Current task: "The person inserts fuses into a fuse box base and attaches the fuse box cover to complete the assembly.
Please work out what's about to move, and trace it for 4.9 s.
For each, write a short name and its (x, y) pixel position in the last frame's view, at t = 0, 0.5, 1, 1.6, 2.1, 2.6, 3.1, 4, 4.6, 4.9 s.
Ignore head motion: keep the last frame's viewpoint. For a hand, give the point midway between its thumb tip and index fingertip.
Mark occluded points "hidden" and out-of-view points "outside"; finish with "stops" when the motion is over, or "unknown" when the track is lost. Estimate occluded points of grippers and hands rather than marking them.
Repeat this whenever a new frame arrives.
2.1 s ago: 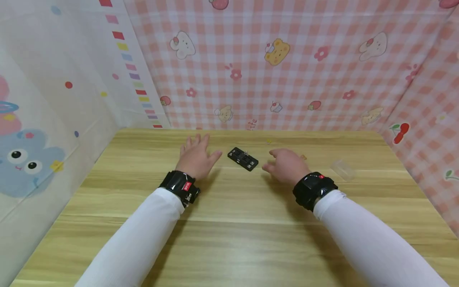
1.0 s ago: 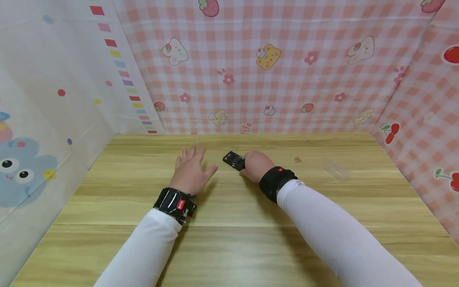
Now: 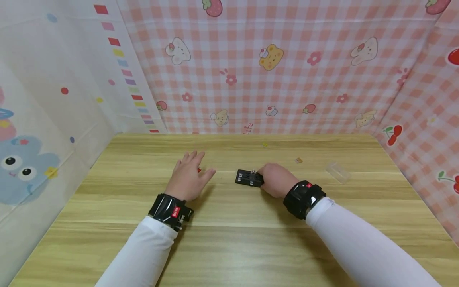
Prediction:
black fuse box base: (252, 179) (255, 186) (255, 191) stops
left hand: (209, 161) (207, 162) (205, 165) (197, 173) (192, 190) (193, 193) (194, 193) (194, 193) (195, 191) (198, 187)
right hand: (258, 182) (262, 188) (263, 192) (263, 192) (263, 192) (263, 191) (267, 194) stops

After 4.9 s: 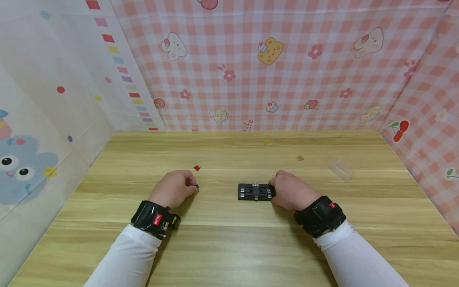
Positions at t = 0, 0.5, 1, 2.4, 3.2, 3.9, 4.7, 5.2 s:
blue blade fuse: (196, 187) (207, 180) (218, 180) (247, 186) hidden hidden hidden hidden
left hand: (197, 186) (208, 177) (218, 177) (246, 182) (249, 184) stops

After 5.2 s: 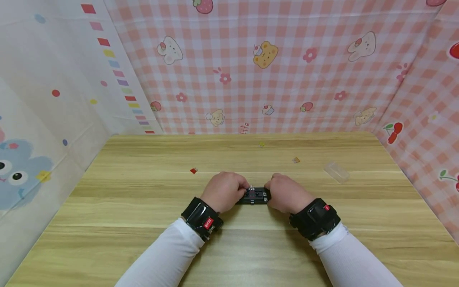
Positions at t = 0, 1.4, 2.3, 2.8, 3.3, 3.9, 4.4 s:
left hand: (247, 188) (247, 188) (246, 188) (246, 189) (245, 188) (239, 182) (235, 179)

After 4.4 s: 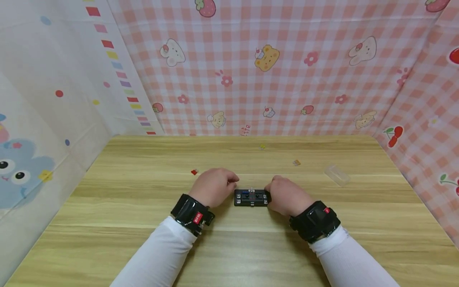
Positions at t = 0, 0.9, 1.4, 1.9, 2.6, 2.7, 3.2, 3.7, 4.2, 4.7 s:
left hand: (236, 180) (204, 167) (193, 165) (192, 168) (194, 174) stops

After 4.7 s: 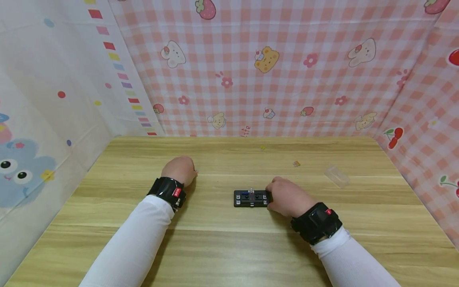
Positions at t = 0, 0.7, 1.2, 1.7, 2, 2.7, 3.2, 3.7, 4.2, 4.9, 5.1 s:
red blade fuse: (195, 170) (195, 170) (197, 171) (197, 171) (197, 171) (197, 169) (202, 167) (209, 168) (216, 169) (229, 171) (232, 173)
left hand: (195, 173) (195, 173) (194, 172) (195, 171) (196, 172) (196, 170) (202, 168) (210, 165) (219, 167) (228, 170) (231, 171)

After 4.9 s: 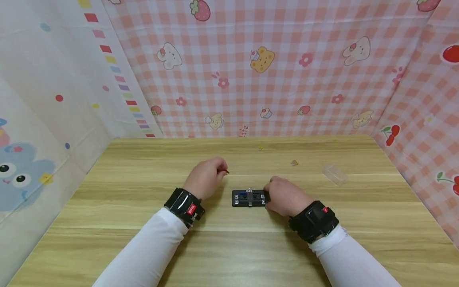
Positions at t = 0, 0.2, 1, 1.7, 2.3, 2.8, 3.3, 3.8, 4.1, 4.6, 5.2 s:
red blade fuse: (227, 171) (230, 173) (243, 181) (252, 187) (254, 189) (256, 190) hidden hidden hidden hidden hidden
left hand: (226, 170) (229, 171) (243, 178) (251, 185) (254, 187) (255, 188) stops

